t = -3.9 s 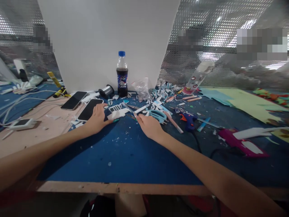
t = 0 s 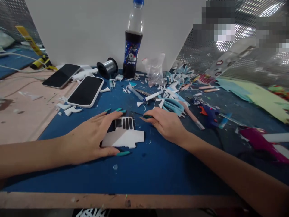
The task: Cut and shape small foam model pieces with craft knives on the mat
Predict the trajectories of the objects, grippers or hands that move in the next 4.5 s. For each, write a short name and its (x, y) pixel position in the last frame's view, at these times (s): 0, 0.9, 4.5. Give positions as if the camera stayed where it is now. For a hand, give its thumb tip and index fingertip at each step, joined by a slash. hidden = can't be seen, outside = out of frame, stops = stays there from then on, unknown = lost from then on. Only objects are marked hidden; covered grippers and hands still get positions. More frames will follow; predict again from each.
left hand: (118, 149)/(123, 113) (116, 147)/(135, 137) (117, 149)/(137, 133)
right hand: (147, 118)/(143, 117) (153, 117)/(151, 118) unknown

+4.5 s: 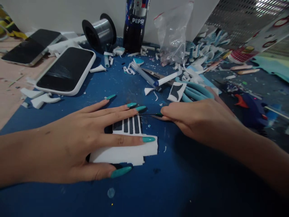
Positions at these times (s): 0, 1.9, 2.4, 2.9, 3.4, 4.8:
white foam model piece with black stripes: (126, 140) (126, 139) (125, 140) (126, 138) (125, 127) (125, 126)
left hand: (114, 162)/(146, 140) (111, 167)/(145, 142) (113, 165)/(146, 140) (113, 161)/(144, 139) (114, 148)/(140, 133) (115, 143)/(142, 131)

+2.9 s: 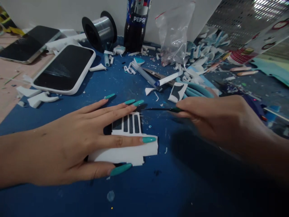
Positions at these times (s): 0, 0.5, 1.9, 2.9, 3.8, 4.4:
white foam model piece with black stripes: (126, 139) (126, 128) stops
left hand: (113, 163)/(145, 140) (115, 149)/(142, 134) (115, 144)/(143, 132) (114, 145)/(142, 132) (113, 142)/(141, 132) (113, 144)/(142, 134)
right hand: (180, 110)/(176, 116) (180, 117)/(147, 119) (185, 118)/(149, 117) (179, 116)/(142, 118) (178, 114)/(142, 117) (177, 114)/(138, 116)

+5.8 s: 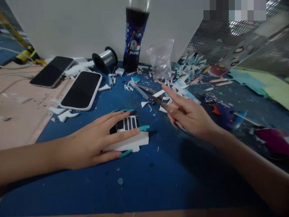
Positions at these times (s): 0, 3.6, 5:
white foam model piece with black stripes: (127, 133) (133, 143) (130, 121)
green craft knife: (166, 107) (150, 109) (156, 104)
right hand: (166, 107)/(156, 92) (136, 122)/(147, 127) (143, 104)/(155, 123)

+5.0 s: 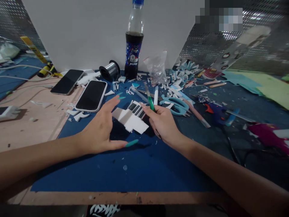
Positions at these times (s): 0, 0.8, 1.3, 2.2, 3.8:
white foam model piece with black stripes: (131, 118) (127, 116) (129, 120) (121, 117) (124, 133)
left hand: (127, 142)/(123, 101) (121, 129)/(121, 99) (124, 137)/(127, 100) (123, 138)/(121, 108) (118, 147)/(134, 129)
right hand: (141, 104)/(151, 119) (139, 109)/(142, 120) (143, 107)/(149, 121) (146, 105)/(143, 114) (160, 129)/(136, 119)

